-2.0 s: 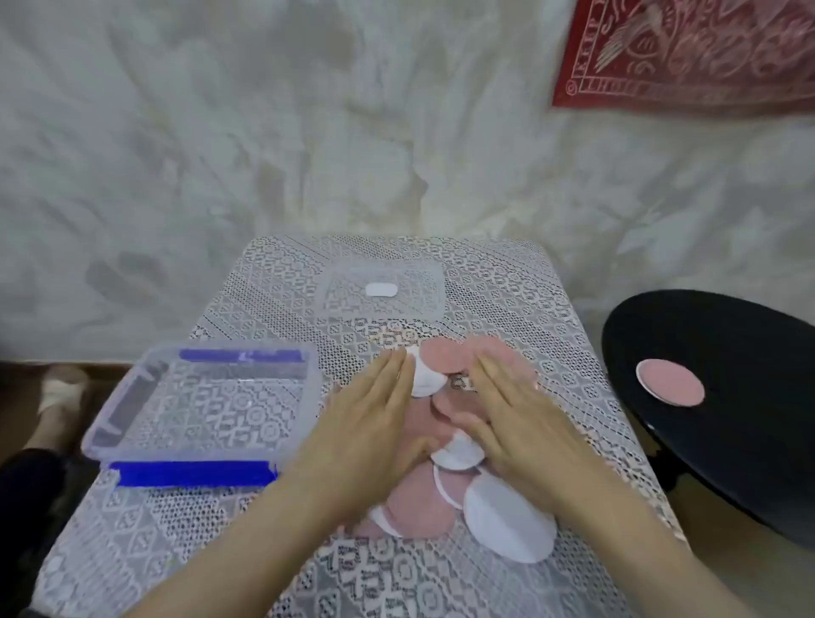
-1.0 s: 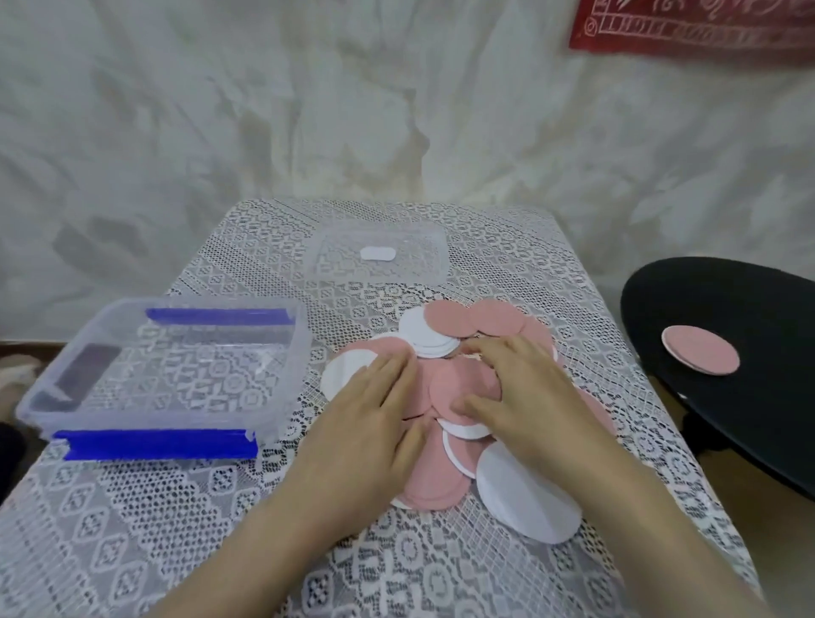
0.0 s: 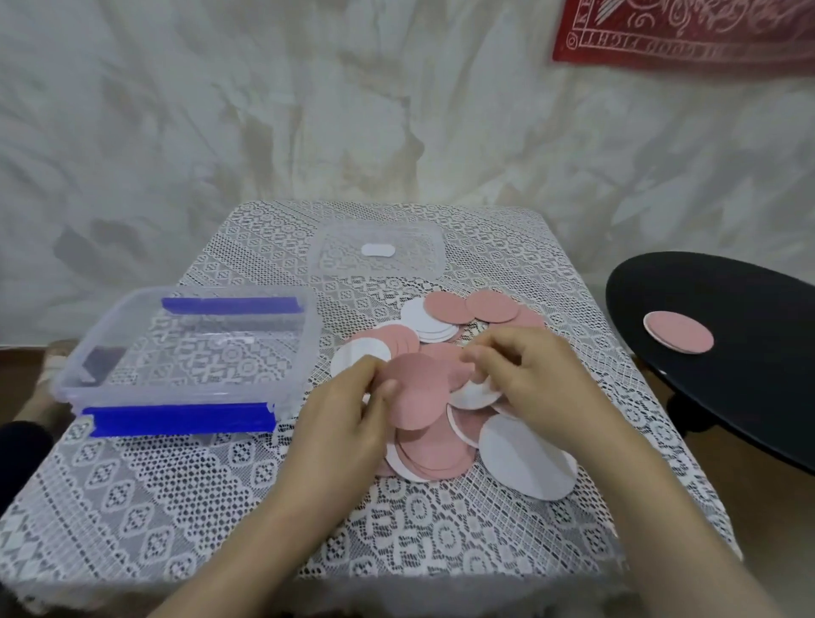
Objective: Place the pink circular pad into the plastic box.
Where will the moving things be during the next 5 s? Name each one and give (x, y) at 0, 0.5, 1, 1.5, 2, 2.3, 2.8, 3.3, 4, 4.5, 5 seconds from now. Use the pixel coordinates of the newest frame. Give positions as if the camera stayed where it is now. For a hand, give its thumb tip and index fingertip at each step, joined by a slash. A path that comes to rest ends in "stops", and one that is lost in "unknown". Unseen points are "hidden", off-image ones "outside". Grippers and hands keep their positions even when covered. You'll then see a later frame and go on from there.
pink round pad: (447, 364) (443, 360) (479, 337) (428, 395) (388, 393) (383, 390) (380, 392) (396, 386) hidden hidden hidden
pink round pad: hidden hidden (445, 369) (441, 368) (437, 367) (434, 368) (430, 366) (459, 354) (359, 457) (337, 475) (213, 381)
left hand: (392, 378)/(389, 405) (399, 361)/(384, 392) (374, 371)/(382, 401) (405, 386)/(422, 388) (378, 386)/(390, 394) (370, 385)/(384, 390) (365, 384)/(386, 379) (373, 382)/(403, 362) (355, 452)/(368, 429) (329, 468)/(325, 471) (196, 373)/(205, 338)
right hand: (469, 355)/(465, 375) (435, 365)/(449, 348) (494, 324)/(497, 337) (440, 383)/(437, 367) (437, 353)/(441, 335) (419, 379)/(431, 356) (417, 375)/(446, 380) (478, 352)/(488, 376) (385, 448)/(386, 459) (358, 479)/(377, 491) (238, 372)/(230, 368)

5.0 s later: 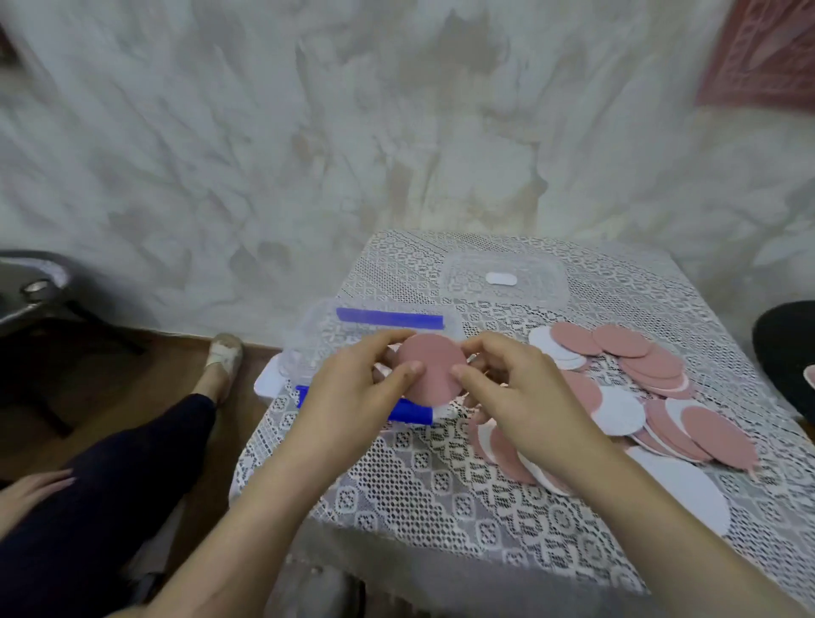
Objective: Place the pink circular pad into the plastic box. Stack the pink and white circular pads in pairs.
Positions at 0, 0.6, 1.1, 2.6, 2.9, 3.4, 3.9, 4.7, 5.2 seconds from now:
pink round pad: (429, 370) (451, 342) (389, 348) stops
pink round pad: (579, 392) (579, 392) (579, 392) (579, 392) (579, 392) (579, 392) (579, 392) (612, 405) (650, 432)
white round pad: (616, 412) (616, 412) (616, 412) (616, 412) (616, 412) (616, 412) (616, 412) (616, 412) (635, 414)
left hand: (417, 360)/(425, 333) (362, 303)/(343, 288) (372, 337)/(344, 289) (368, 339)/(344, 290) (378, 326)/(358, 297) (503, 354)/(479, 324) (650, 450)/(633, 419) (615, 457)/(612, 431) (648, 464)/(621, 417)
right hand: (454, 366)/(449, 361) (474, 338)/(470, 335) (398, 337)/(405, 342) (396, 347)/(395, 327) (424, 343)/(435, 328) (561, 350)/(564, 342) (692, 439)/(684, 412) (622, 408)/(638, 390) (677, 404)/(675, 406)

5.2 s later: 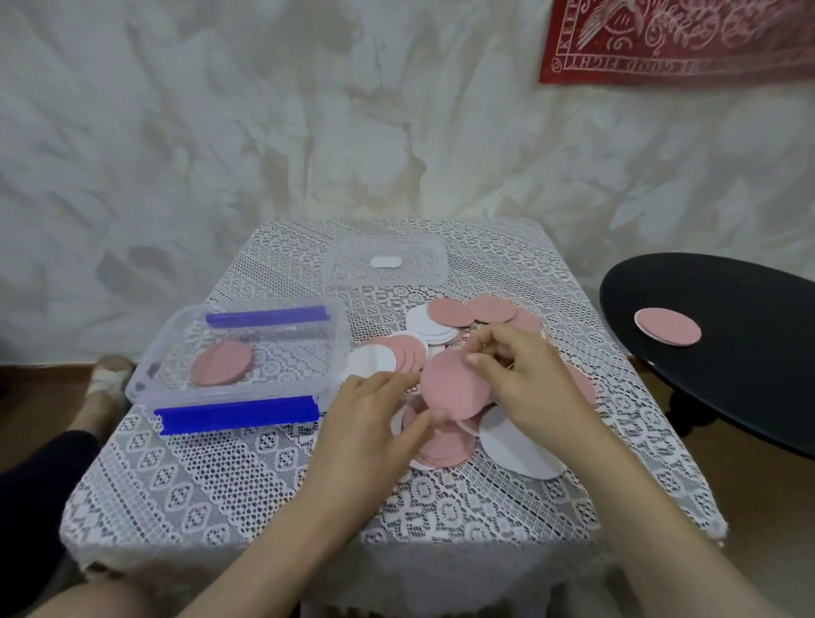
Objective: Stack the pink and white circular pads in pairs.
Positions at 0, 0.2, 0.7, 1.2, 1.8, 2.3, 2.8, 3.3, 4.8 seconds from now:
pink round pad: (455, 384) (433, 408) (409, 411) (405, 408) hidden hidden hidden hidden hidden
white round pad: (470, 373) (470, 371) (470, 369) (449, 388) (384, 417) (384, 416) (376, 423) hidden hidden
pink round pad: (441, 437) (441, 437) (441, 437) (441, 437) (436, 426) (427, 386) (417, 388) (383, 445) (217, 359)
left hand: (446, 411)/(431, 376) (429, 400)/(421, 407) (399, 390)/(392, 412) (385, 386)/(394, 411) (372, 403)/(383, 404) (373, 403)/(387, 393) (359, 402)/(382, 399) (374, 443)/(386, 418) (171, 345)/(155, 313)
right hand: (468, 355)/(465, 357) (455, 371)/(448, 377) (462, 377)/(468, 344) (460, 373)/(454, 382) (428, 441)/(429, 383) (424, 384)/(437, 365) (438, 376)/(431, 385) (404, 437)/(411, 433) (227, 340)/(228, 338)

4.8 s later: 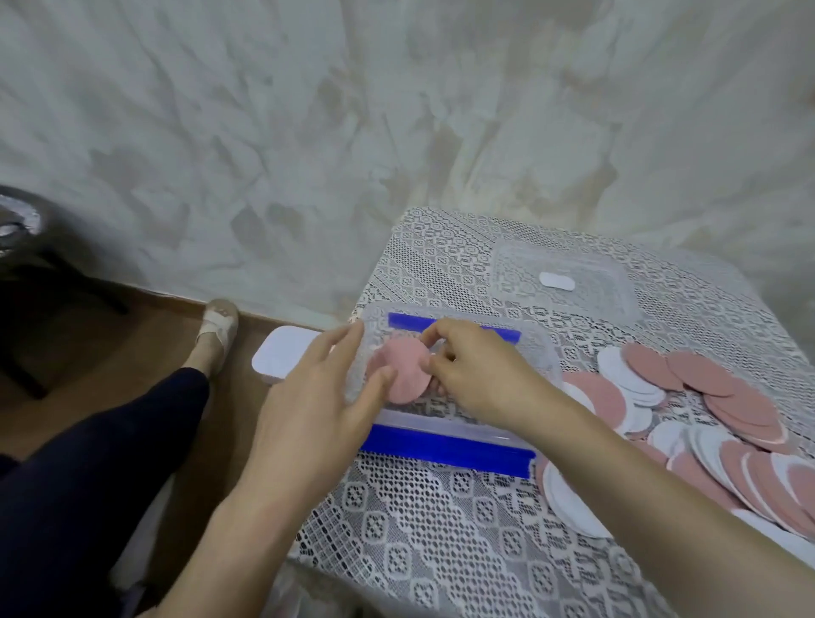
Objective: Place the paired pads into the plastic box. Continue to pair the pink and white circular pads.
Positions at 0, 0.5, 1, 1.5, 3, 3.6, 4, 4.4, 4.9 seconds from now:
pink round pad: outside outside outside outside outside (708, 462) (728, 473) (740, 466) (664, 496)
white round pad: (788, 474) (788, 474) (788, 474) (788, 474) (788, 474) (788, 474) (788, 474) (758, 466) (722, 456)
left hand: (392, 360)/(362, 312) (388, 361)/(362, 303) (382, 366)/(367, 310) (376, 352)/(373, 323) (692, 496)/(674, 452) (669, 493)/(665, 458) (674, 507)/(663, 456) (709, 508)/(671, 449) (698, 488)/(662, 488)
right hand: (420, 353)/(417, 349) (404, 387)/(416, 364) (404, 394)/(404, 356) (420, 373)/(423, 361) outside (696, 475)/(690, 438) (726, 486)/(725, 426) (777, 449)/(782, 470) (740, 470)/(729, 444)

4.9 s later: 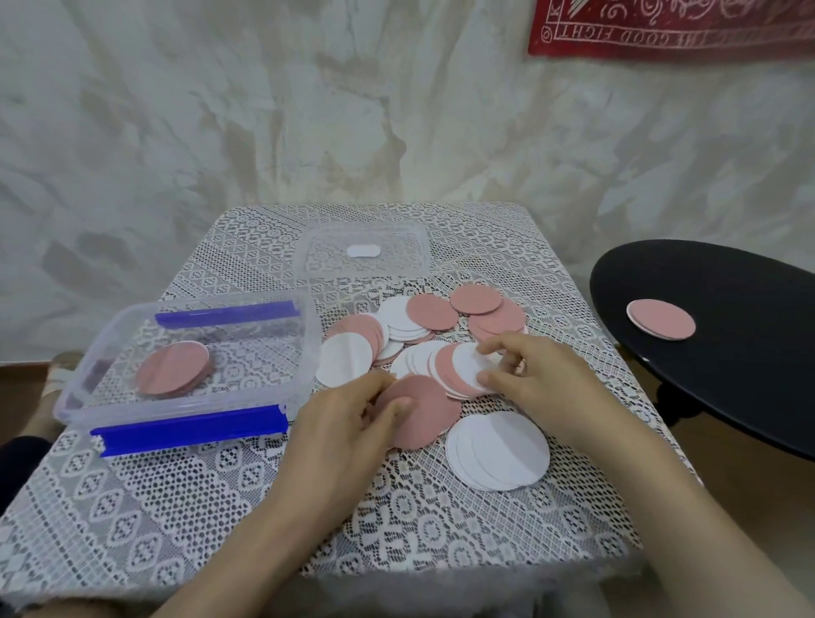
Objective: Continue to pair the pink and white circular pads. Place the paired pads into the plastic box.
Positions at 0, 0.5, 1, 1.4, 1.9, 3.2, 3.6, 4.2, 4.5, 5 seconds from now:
pink round pad: (411, 412) (407, 396) (414, 391) hidden hidden hidden hidden hidden hidden hidden
white round pad: (476, 366) (489, 367) (431, 417) (405, 411) (397, 411) hidden hidden hidden hidden hidden
pink round pad: (448, 370) (448, 370) (448, 370) (463, 373) (475, 359) (381, 461) (277, 426) (151, 340) (166, 364) (160, 368)
left hand: (407, 394)/(397, 404) (398, 382)/(393, 401) (410, 398)/(426, 398) (386, 395)/(403, 382) (378, 398)/(399, 373) (372, 454)/(384, 443) (275, 415)/(283, 415) (49, 369)/(55, 356) (89, 369)/(80, 322) (95, 377)/(84, 329)
right hand: (480, 372)/(473, 353) (487, 361)/(505, 356) (440, 405)/(451, 413) (464, 378)/(472, 349) (486, 348)/(491, 358) (408, 455)/(412, 449) (320, 417)/(309, 391) (189, 332)/(181, 324) (184, 350)/(188, 334) (162, 407)/(181, 357)

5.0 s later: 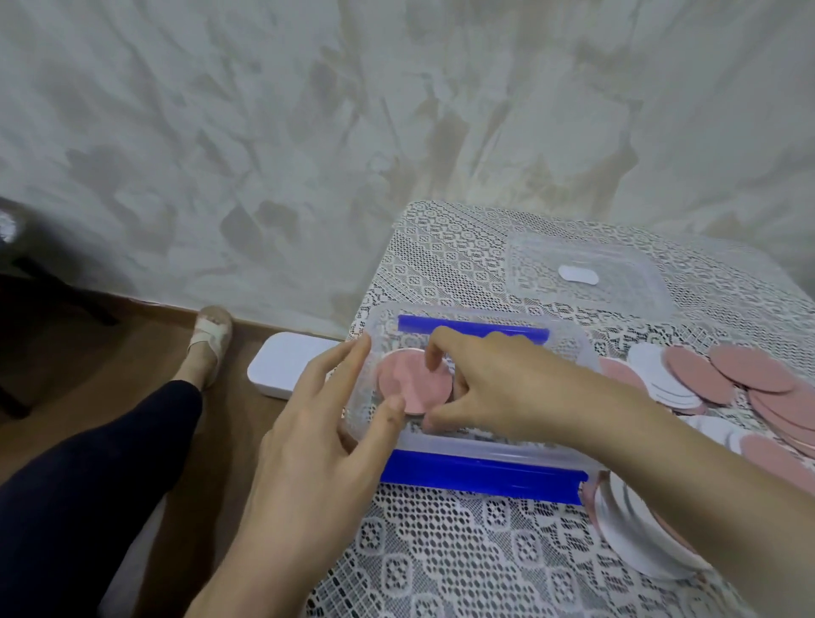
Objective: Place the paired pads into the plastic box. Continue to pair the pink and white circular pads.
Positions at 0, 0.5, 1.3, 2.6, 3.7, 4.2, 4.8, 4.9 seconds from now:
pink round pad: (779, 460) (779, 460) hidden (779, 470) (746, 481) (728, 474) (759, 493) (741, 497)
white round pad: hidden hidden hidden hidden (783, 477) outside (791, 520) (796, 531)
left hand: (402, 395)/(373, 329) (397, 399)/(378, 332) (631, 391)/(583, 349) (762, 488)/(723, 447) (731, 470)/(746, 516) (737, 472)/(733, 411) (803, 497)/(793, 442) outside/(791, 444)
right hand: (419, 429)/(431, 372) (417, 404)/(420, 363) (719, 408)/(708, 385) (771, 467)/(813, 455) (771, 495)/(745, 416) (809, 469)/outside (807, 507)/(795, 501) (793, 507)/(791, 508)

